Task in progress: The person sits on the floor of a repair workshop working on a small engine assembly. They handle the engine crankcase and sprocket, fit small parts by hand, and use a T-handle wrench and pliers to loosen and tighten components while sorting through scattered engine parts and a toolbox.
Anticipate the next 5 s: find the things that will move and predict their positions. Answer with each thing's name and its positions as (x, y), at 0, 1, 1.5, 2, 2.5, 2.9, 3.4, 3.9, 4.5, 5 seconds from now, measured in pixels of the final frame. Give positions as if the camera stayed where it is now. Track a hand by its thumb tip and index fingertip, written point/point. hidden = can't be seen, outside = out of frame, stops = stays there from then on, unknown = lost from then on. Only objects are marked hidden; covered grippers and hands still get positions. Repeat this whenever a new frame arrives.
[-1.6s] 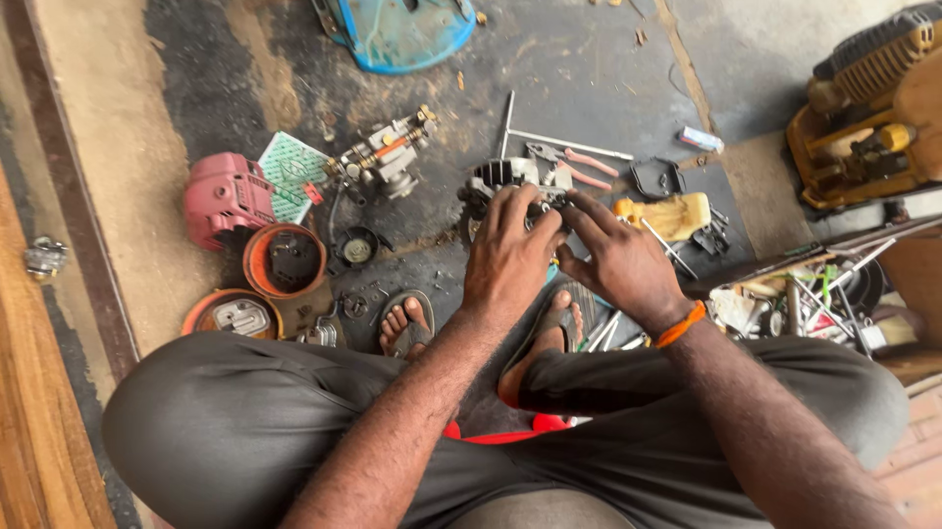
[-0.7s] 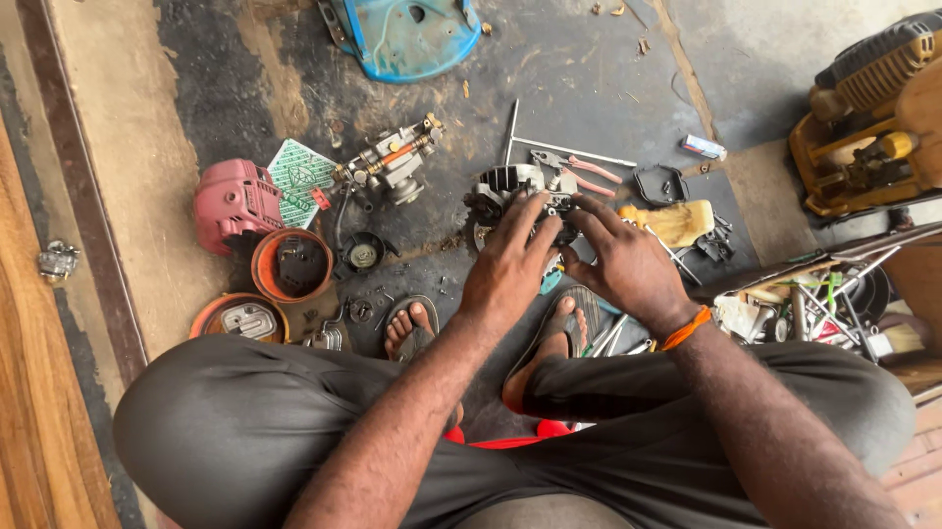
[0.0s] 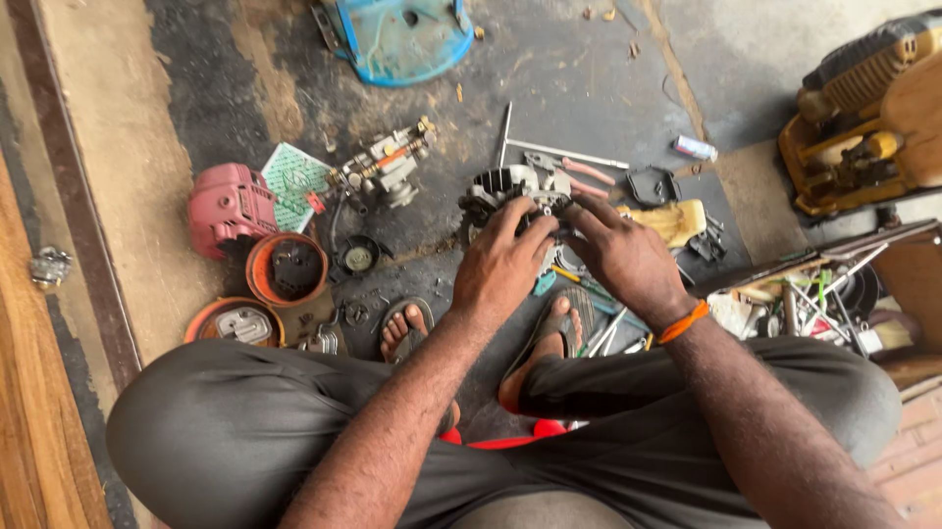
small metal engine assembly: (518, 207) (518, 208) (520, 207) (519, 206) (517, 207) (517, 206) (515, 207) (502, 207) (496, 204) (516, 229)
left hand: (551, 245)/(549, 222) (550, 244)/(550, 221) (557, 246)/(552, 220) (553, 237)/(548, 218) (564, 232)/(558, 216) (550, 258)/(559, 217) (540, 242)/(554, 210) (496, 248)/(511, 207) (490, 237)/(500, 188) (512, 206)/(485, 166)
right hand: (571, 246)/(569, 214) (562, 256)/(565, 209) (561, 250)/(569, 207) (560, 249)/(566, 207) (566, 256)/(568, 213) (561, 256)/(570, 208) (626, 246)/(647, 183) (603, 417)/(603, 384) (588, 354)/(591, 354) (619, 358)/(619, 359)

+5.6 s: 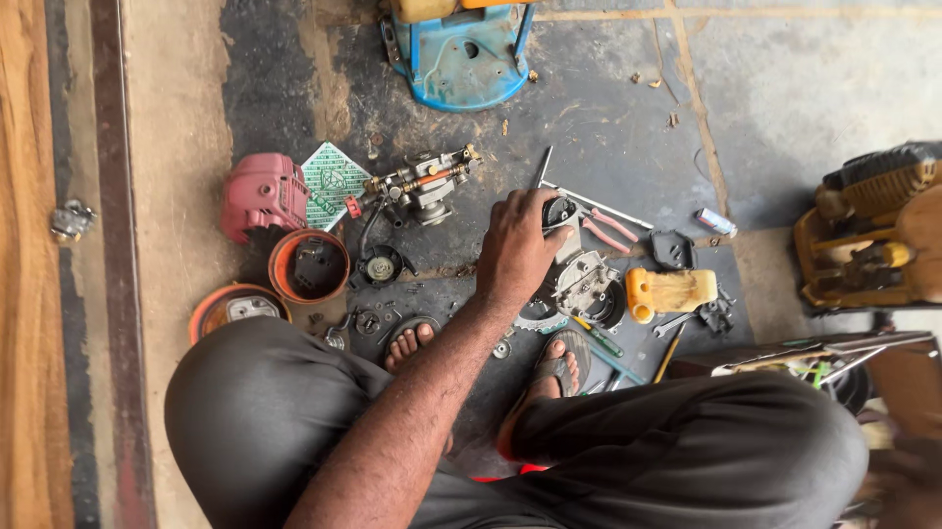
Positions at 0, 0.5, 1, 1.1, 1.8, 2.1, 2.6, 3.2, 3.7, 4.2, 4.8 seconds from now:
steel T-handle socket wrench: hidden (769, 255) (655, 280) (637, 276) (624, 281) (628, 281) (677, 291) (674, 286) (716, 266) (706, 302) (694, 343)
right hand: (922, 428)/(906, 417) (761, 351)/(740, 340) (661, 355)/(642, 341) (651, 354)/(633, 341) (640, 357)/(623, 345) (641, 356)/(623, 347) (660, 355)/(640, 345) (658, 358)/(639, 349) (709, 340)/(680, 342) unknown

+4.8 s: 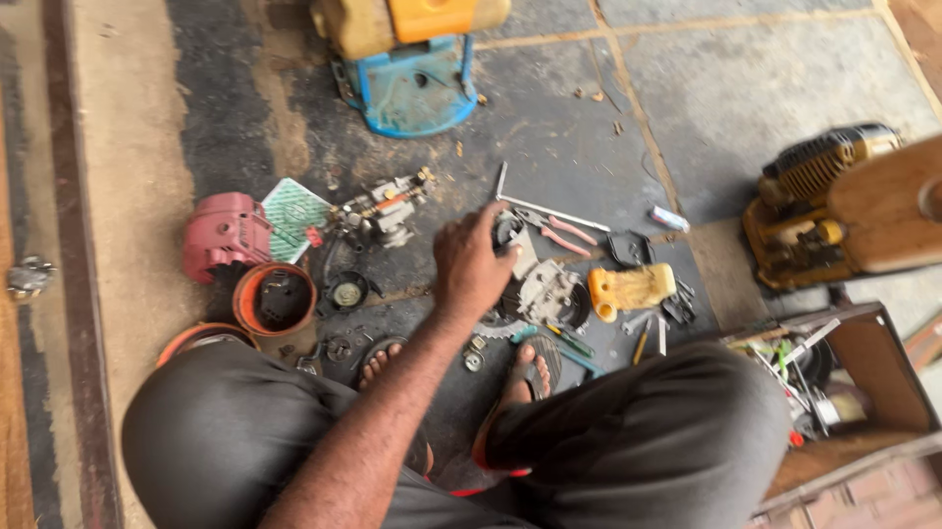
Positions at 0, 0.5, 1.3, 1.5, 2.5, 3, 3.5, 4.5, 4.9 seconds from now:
small metal engine assembly: (530, 279) (536, 279) (510, 260) (506, 261) (479, 251) (469, 248) stops
left hand: (519, 252)/(503, 202) (524, 256)/(509, 203) (529, 280)/(528, 268) (517, 300)/(529, 253) (481, 284)/(493, 230) (475, 274)/(479, 224) (475, 272)/(477, 223) (470, 277)/(473, 231) (463, 277)/(469, 230)
right hand: (667, 405)/(673, 401) (630, 396)/(639, 384) (625, 430)/(641, 404) (712, 495)/(752, 505) (611, 398)/(569, 380) (535, 434)/(544, 374) (511, 431)/(513, 403) (513, 439)/(510, 423) (524, 435)/(519, 419)

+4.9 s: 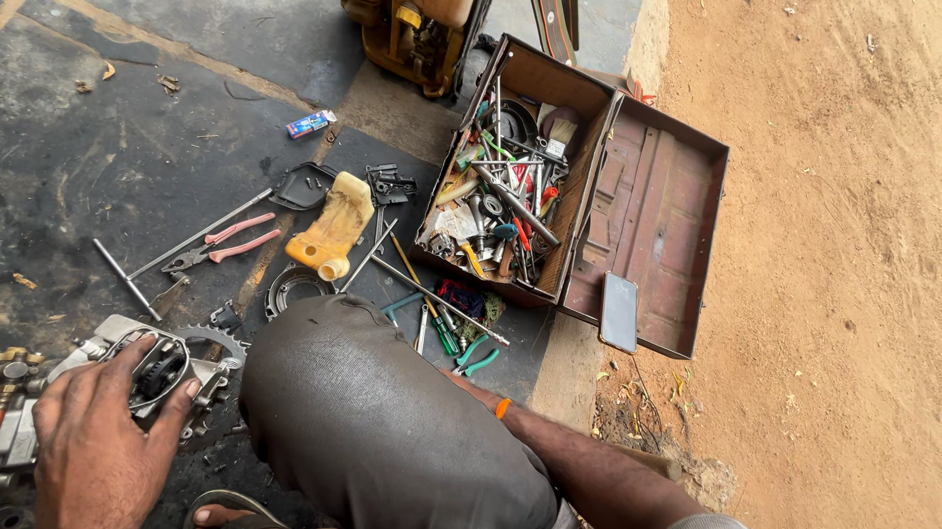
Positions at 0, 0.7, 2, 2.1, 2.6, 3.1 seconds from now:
small metal engine assembly: (155, 373) (153, 374) (142, 372) (163, 371) (211, 349) (226, 337)
left hand: (189, 397)/(138, 354) (193, 401)/(136, 354) (184, 381)/(143, 332) (167, 377)/(128, 345) (129, 323)/(109, 305) (150, 316)/(142, 333)
right hand: (427, 392)/(417, 381) (410, 382)/(396, 366) (93, 356)/(160, 295) (152, 358)/(181, 313) (211, 378)/(229, 295) (219, 390)/(232, 294)

